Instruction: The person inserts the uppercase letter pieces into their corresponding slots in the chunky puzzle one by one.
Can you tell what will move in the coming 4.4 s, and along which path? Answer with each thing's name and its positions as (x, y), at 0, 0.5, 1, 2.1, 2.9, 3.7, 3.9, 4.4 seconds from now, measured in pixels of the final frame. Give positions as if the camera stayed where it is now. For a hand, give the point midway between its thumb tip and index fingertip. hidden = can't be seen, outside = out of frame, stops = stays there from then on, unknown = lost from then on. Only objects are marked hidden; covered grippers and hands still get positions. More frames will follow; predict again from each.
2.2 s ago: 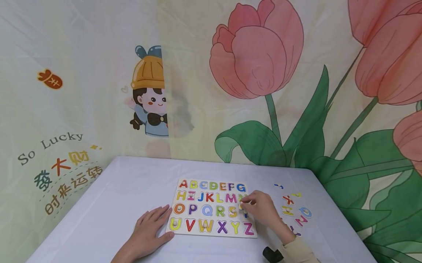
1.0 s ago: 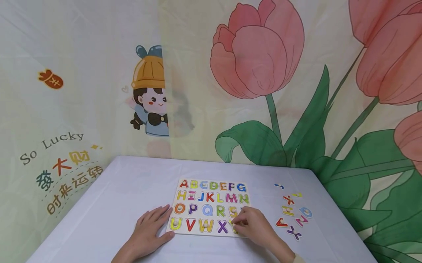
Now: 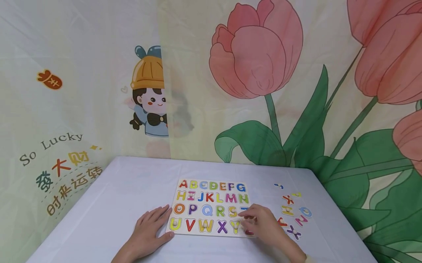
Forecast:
yellow letter H piece: (288, 210) (288, 210) (286, 210) (275, 207) (264, 204) (186, 195) (181, 195) (179, 195)
right hand: (238, 222) (283, 210) (285, 212) (275, 209) (263, 205) (186, 193) (181, 193) (178, 196)

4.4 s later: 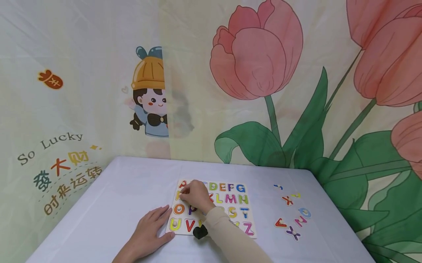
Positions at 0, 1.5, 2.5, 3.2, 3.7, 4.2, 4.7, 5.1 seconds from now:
blue letter J piece: (278, 186) (278, 186) (277, 185) (273, 188) (272, 191) (243, 190) (207, 197) (202, 198)
right hand: (178, 196) (275, 184) (278, 187) (271, 191) (271, 192) (243, 190) (205, 197) (200, 197)

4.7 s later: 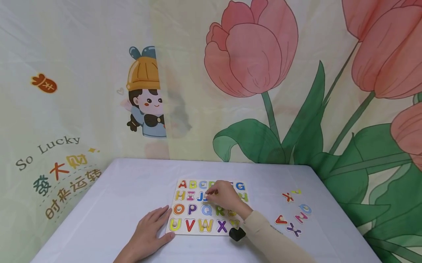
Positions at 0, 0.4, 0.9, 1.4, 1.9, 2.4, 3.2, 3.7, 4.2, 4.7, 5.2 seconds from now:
red letter K piece: (288, 197) (288, 197) (288, 197) (288, 197) (288, 197) (287, 197) (282, 198) (277, 203) stops
right hand: (204, 197) (199, 196) (198, 197) (209, 194) (274, 193) (288, 198) (283, 200) (278, 205) stops

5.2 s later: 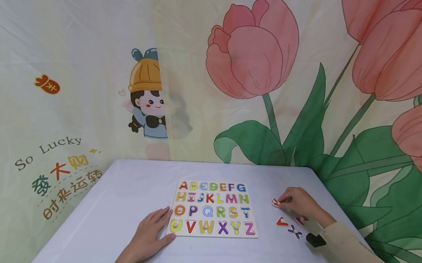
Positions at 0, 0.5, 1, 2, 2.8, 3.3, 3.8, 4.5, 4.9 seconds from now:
red letter K piece: (276, 202) (273, 203) (273, 204) (242, 198) (210, 198) stops
right hand: (277, 206) (274, 206) (271, 206) (240, 200) (206, 197) (205, 197) (213, 194) (295, 195) (298, 195)

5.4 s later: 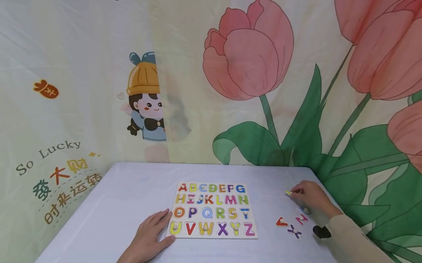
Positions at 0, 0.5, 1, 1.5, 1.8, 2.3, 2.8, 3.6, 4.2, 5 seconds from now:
yellow-green letter L piece: (289, 193) (281, 196) (280, 197) (282, 199) (271, 198) (240, 195) (221, 198) stops
right hand: (291, 196) (282, 201) (279, 200) (280, 202) (270, 198) (238, 196) (219, 199) (214, 200) (237, 200) (281, 226)

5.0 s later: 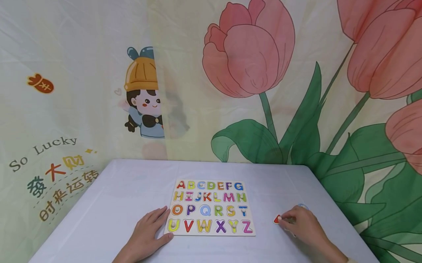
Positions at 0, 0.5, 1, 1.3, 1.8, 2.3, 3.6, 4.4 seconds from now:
red letter V piece: (278, 219) (276, 219) (243, 215) (214, 217) (188, 225) stops
purple letter X piece: (292, 229) (292, 229) (292, 229) (292, 229) (292, 229) (292, 229) (291, 228) (284, 222)
right hand: (279, 223) (276, 221) (241, 216) (213, 218) (186, 224) (184, 225) (290, 229) (284, 225)

